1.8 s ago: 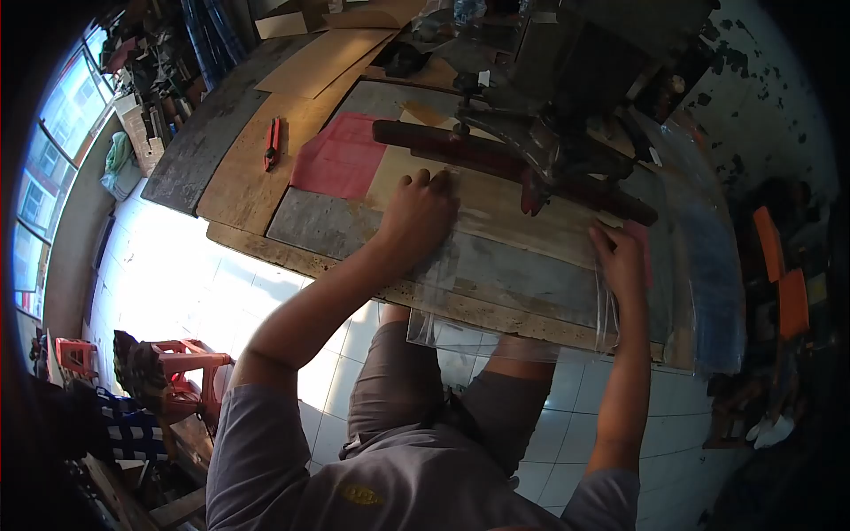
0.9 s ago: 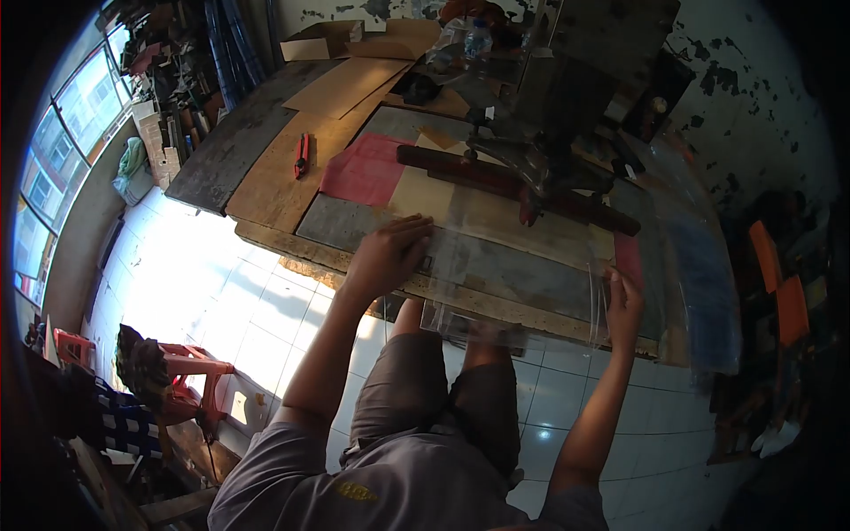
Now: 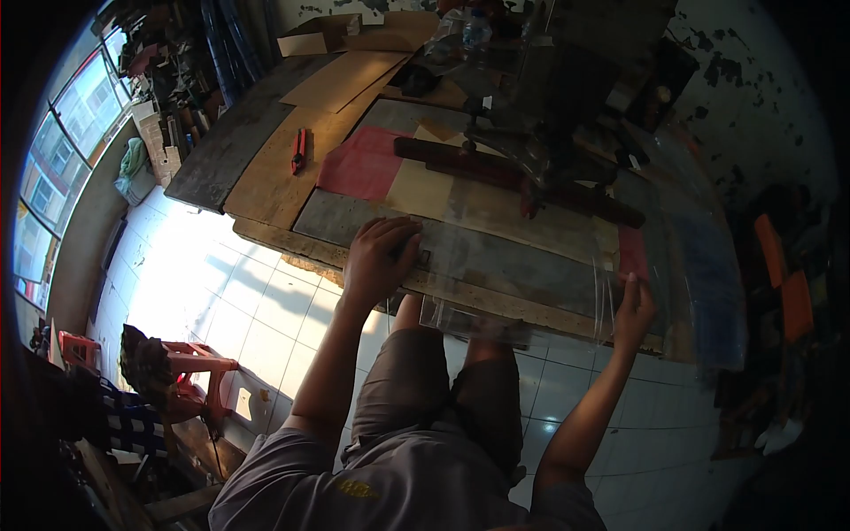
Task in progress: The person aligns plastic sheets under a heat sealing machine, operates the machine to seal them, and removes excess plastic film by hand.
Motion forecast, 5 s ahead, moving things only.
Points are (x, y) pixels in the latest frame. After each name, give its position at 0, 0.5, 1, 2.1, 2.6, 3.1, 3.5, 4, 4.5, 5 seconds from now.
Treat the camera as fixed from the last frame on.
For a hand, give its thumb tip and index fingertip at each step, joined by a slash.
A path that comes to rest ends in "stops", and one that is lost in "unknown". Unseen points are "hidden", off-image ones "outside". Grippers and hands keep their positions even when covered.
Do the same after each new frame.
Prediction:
clear plastic sleeve: (521, 271) (520, 271) (521, 271) (519, 270) (518, 271) (520, 271) (518, 270) (515, 271) (516, 288) (527, 293)
right hand: (633, 276)/(624, 277) (633, 276)/(624, 278) (632, 276)/(624, 279) (631, 276)/(623, 278) (632, 285)/(623, 281) (632, 286)/(626, 279) (634, 282)/(624, 274) (609, 253)/(607, 253) (613, 306)/(615, 296) (614, 317)/(617, 309)

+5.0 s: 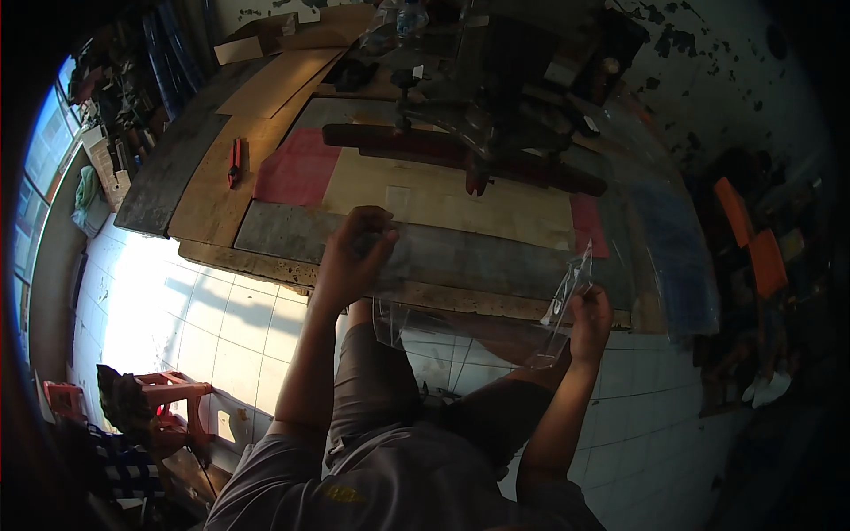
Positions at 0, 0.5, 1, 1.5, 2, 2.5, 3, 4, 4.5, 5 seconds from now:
clear plastic sleeve: (478, 284) (479, 282) (471, 280) (452, 282) hidden hidden hidden hidden hidden hidden
left hand: (392, 236)/(383, 220) (391, 240)/(388, 203) (388, 241)/(380, 196) (343, 258)/(345, 246) unknown
right hand: (576, 298)/(578, 289) (577, 293)/(575, 287) (575, 289)/(574, 284) (577, 286)/(575, 274) (572, 290)/(566, 278) (565, 288)/(562, 275) (540, 316)/(554, 296) (528, 329)/(548, 310) (525, 324)/(546, 309) (522, 320)/(544, 309)

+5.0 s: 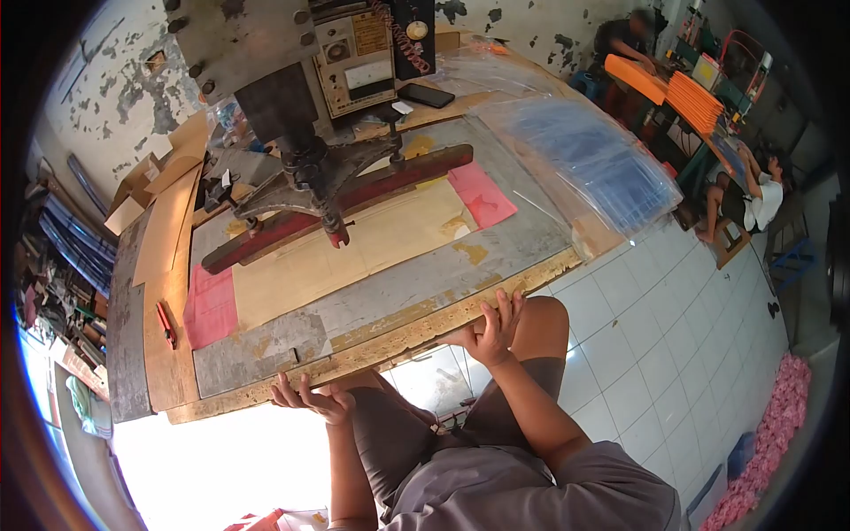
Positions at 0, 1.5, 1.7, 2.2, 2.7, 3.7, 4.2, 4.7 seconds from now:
left hand: (329, 386)/(301, 374) (328, 386)/(302, 375) (329, 386)/(302, 375) (329, 387)/(303, 375) (365, 415)/(332, 389) (376, 438)/(351, 415) (245, 391)/(254, 381) (252, 393)/(254, 382)
right hand: (467, 321)/(478, 301) (466, 321)/(479, 302) (466, 321)/(479, 302) (466, 322)/(479, 303) (466, 320)/(477, 302) (481, 139)/(483, 128) (438, 113)/(447, 92) (437, 106)/(449, 93)

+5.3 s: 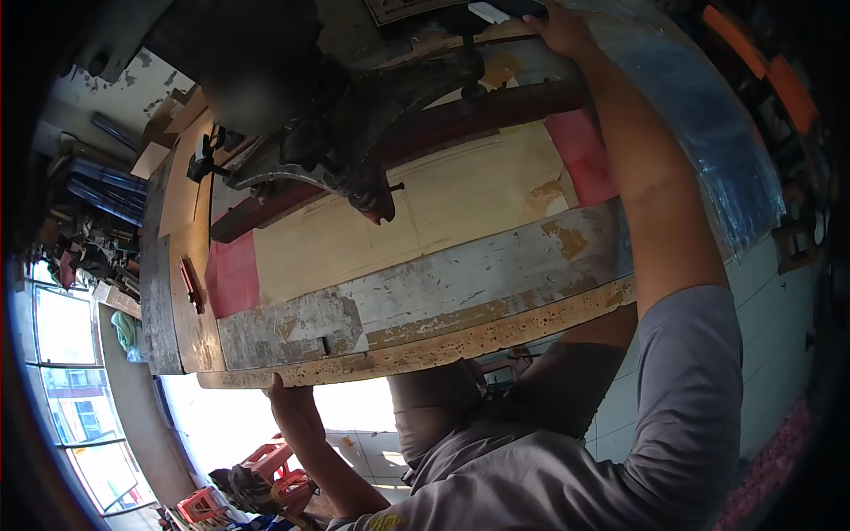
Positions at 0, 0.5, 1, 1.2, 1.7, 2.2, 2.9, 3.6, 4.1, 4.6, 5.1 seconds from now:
left hand: (274, 377)/(278, 356) (273, 377)/(280, 354) (274, 377)/(280, 356) (272, 377)/(281, 356) (276, 376)/(280, 357) (274, 377)/(278, 356) (282, 374)/(288, 354) (297, 372)/(275, 363) (323, 420)/(280, 413) (314, 400)/(265, 394) (314, 395)/(272, 389)
right hand: (531, 17)/outside (529, 17)/outside (534, 18)/outside (533, 19)/outside (534, 19)/outside (526, 18)/outside (539, 24)/(549, 21) (737, 225)/(747, 205) (743, 233)/(745, 212) (744, 233)/(744, 212) (743, 232)/(744, 221)

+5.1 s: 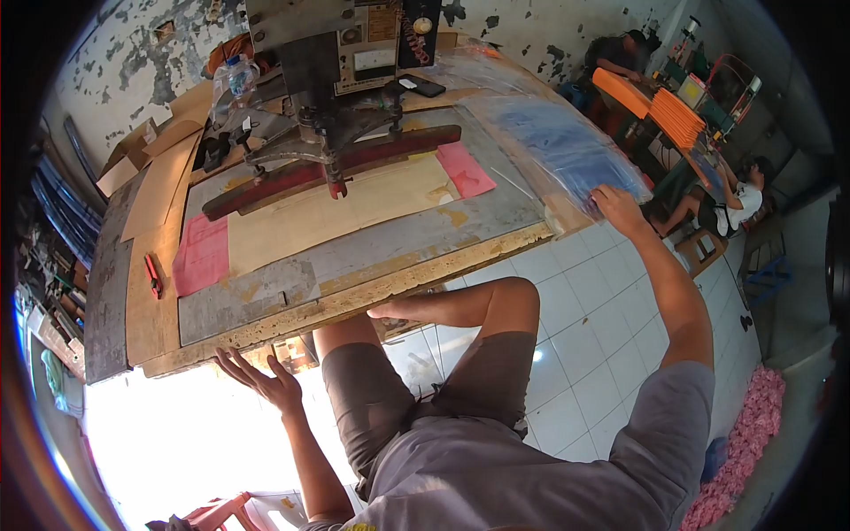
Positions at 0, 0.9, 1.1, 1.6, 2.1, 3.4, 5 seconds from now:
clear plastic sleeve: (574, 154) (573, 152) (573, 153) (586, 151) (402, 405) (431, 359) (424, 350)
left hand: (267, 356)/(230, 347) (264, 353)/(231, 348) (263, 354)/(230, 348) (267, 360)/(229, 352) (430, 408)/(381, 356) (375, 370)/(372, 359) (339, 335)/(348, 327)
right hand: (599, 203)/(597, 195) (587, 204)/(586, 192) (594, 188)/(591, 185) (680, 110)/(668, 102) (384, 453)/(379, 451) (589, 303)/(580, 283) (671, 283)/(673, 257)

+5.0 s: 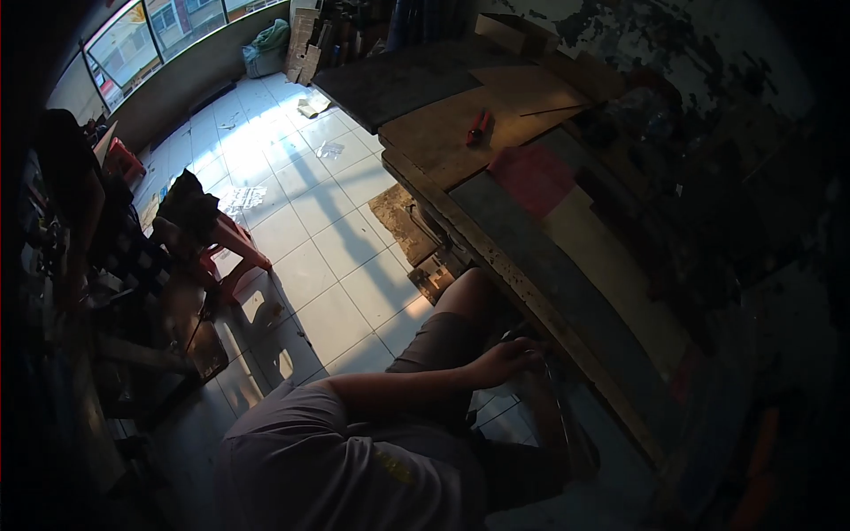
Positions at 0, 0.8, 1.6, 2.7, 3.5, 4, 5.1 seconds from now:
clear plastic sleeve: (558, 431) (564, 411) (569, 423) (533, 382) (545, 409) (528, 402) (553, 440)
left hand: (537, 353)/(541, 354) (539, 316)/(526, 322) (532, 345)/(530, 348) (554, 326)/(546, 338) (543, 346)/(537, 373) (558, 360)/(582, 384) (566, 375)/(553, 404)
right hand: outside outside outside/(686, 526) (567, 456)/(568, 451) (572, 487)/(612, 468) (567, 440)/(589, 440) (628, 479)/(624, 472)

